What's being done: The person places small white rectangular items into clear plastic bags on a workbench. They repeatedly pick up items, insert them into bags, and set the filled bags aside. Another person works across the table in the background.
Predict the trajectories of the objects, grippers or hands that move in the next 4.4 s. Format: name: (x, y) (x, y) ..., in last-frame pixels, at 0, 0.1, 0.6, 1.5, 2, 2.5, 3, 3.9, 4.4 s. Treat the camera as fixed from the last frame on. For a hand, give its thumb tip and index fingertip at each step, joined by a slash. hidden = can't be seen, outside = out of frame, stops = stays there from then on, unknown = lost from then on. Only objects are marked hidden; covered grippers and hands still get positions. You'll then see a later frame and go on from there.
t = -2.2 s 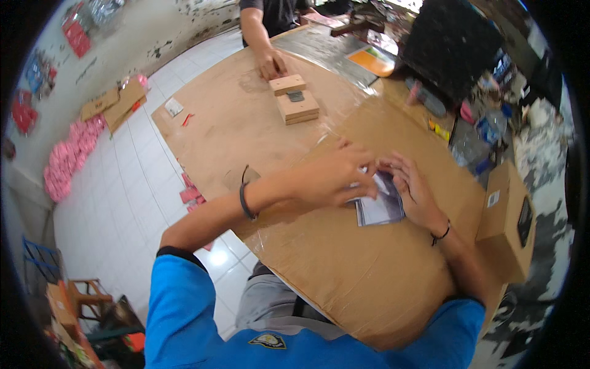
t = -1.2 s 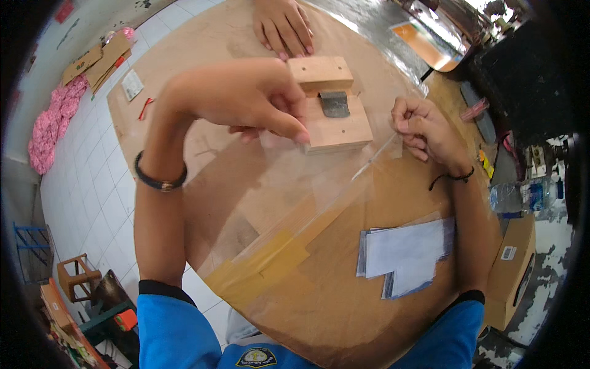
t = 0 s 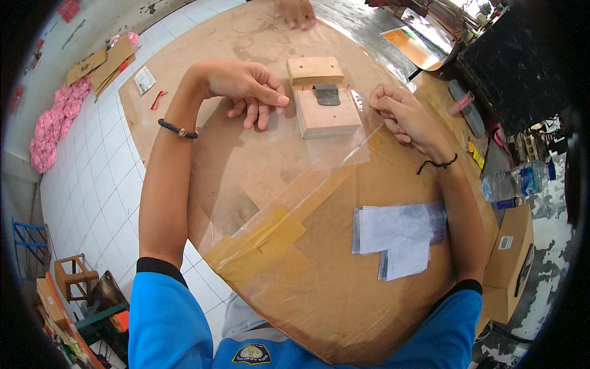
stack of T-shaped plastic sheets: (401, 234) (401, 234) (401, 234) (417, 232) (422, 219) (413, 230) (412, 239) (425, 227) (413, 221)
clear T-shaped plastic sheet: (334, 129) (335, 130) (331, 120) (331, 111) stops
left hand: (287, 103)/(273, 115) (288, 101)/(274, 114) (277, 84)/(268, 102) (363, 250)/(412, 204) (362, 247)/(415, 185) (358, 253)/(414, 187) (364, 263)/(412, 230) (378, 240)/(415, 188) (361, 256)/(406, 203)
right hand: (373, 99)/(375, 107) (375, 99)/(376, 108) (384, 93)/(381, 103) (423, 252)/(443, 213) (404, 272)/(421, 258) (417, 258)/(439, 242) (388, 277)/(425, 230) (391, 292)/(437, 239) (426, 241)/(451, 211)

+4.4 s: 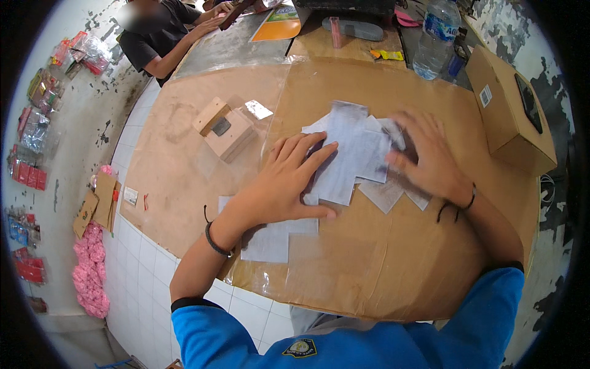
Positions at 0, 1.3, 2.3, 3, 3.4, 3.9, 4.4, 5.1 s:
stack of T-shaped plastic sheets: (350, 154) (349, 163) (357, 159) (359, 166) (356, 166) (366, 166) (364, 170) (370, 176)
left hand: (333, 212)/(335, 146) (336, 210)/(333, 170) (303, 224)/(323, 163) (334, 198)/(320, 161) (317, 175)/(307, 153) (314, 169)/(314, 150) (326, 149)/(324, 138) (365, 207)/(366, 148)
right hand: (388, 160)/(395, 117) (476, 169)/(468, 142) (389, 165)/(394, 116) (385, 183)/(391, 133) (386, 186)/(392, 132) (403, 136)/(395, 120) (386, 161)/(385, 144) (408, 222)/(381, 159)

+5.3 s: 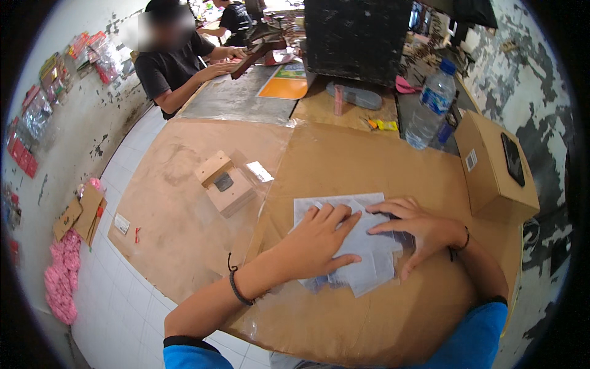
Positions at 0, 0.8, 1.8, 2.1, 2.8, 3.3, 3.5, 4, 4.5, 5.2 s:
stack of T-shaped plastic sheets: (358, 242) (352, 244) (354, 209) (355, 217) (356, 228) (354, 221) (355, 222) (358, 225) (350, 225) (356, 210)
left hand: (356, 261)/(358, 213) (338, 244)/(345, 219) (327, 264)/(322, 186) (324, 255)/(332, 189) (326, 251)/(338, 195) (268, 234)/(277, 195) (247, 183)/(250, 169) (338, 233)/(345, 201) (333, 222)/(327, 187) (282, 256)/(281, 198)
right hand: (404, 281)/(372, 232) (390, 255)/(380, 236) (397, 212)/(396, 196) (395, 227)/(394, 201) (386, 245)/(381, 217) (389, 239)/(389, 218) (389, 240)/(389, 221) (386, 242)/(379, 213) (384, 248)/(383, 222) (387, 230)/(390, 209)

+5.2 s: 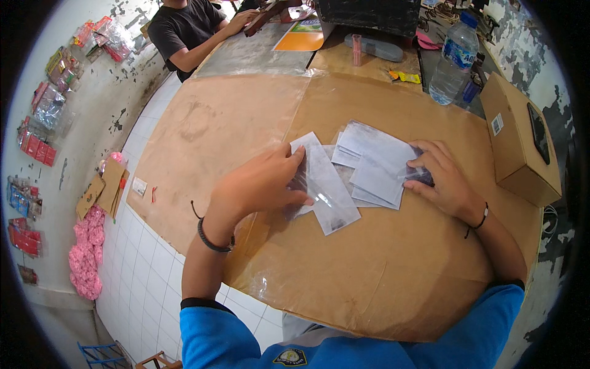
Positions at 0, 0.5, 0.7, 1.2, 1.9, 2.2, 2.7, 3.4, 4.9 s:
stack of T-shaped plastic sheets: (376, 163) (381, 165) (387, 153) (409, 134) (410, 134) (395, 152) (371, 192) (370, 185) (370, 185)
clear T-shaped plastic sheet: hidden hidden hidden hidden hidden hidden (369, 148) (338, 107) (242, 153)
left hand: (298, 209)/(298, 148) (278, 221)/(293, 161) (298, 221)/(292, 175) (372, 224)/(359, 151) (343, 139)/(343, 139) (277, 95)/(291, 85) (340, 151)/(352, 127) (331, 140)/(321, 71) (210, 167)/(210, 175)
right hand: (408, 188)/(412, 165) (415, 187)/(418, 168) (421, 175)/(425, 160) (435, 169)/(432, 153) (437, 173)/(437, 155) (419, 190)/(424, 165) (402, 198)/(404, 173) (401, 118)/(392, 117) (262, 109)/(267, 108)

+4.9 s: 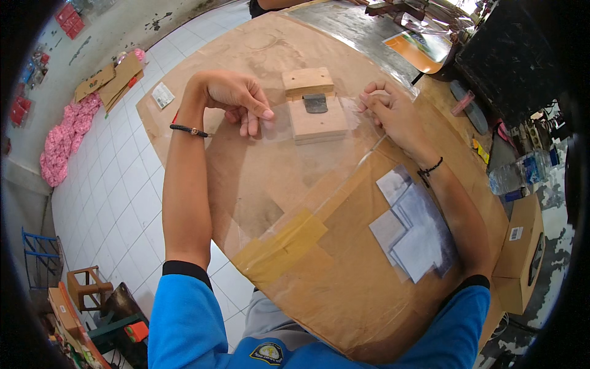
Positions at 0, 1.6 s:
clear T-shaped plastic sheet: (315, 125) (347, 148)
left hand: (272, 119)/(263, 127) (82, 193)/(143, 152)
right hand: (362, 94)/(363, 96) (461, 233)/(467, 214)

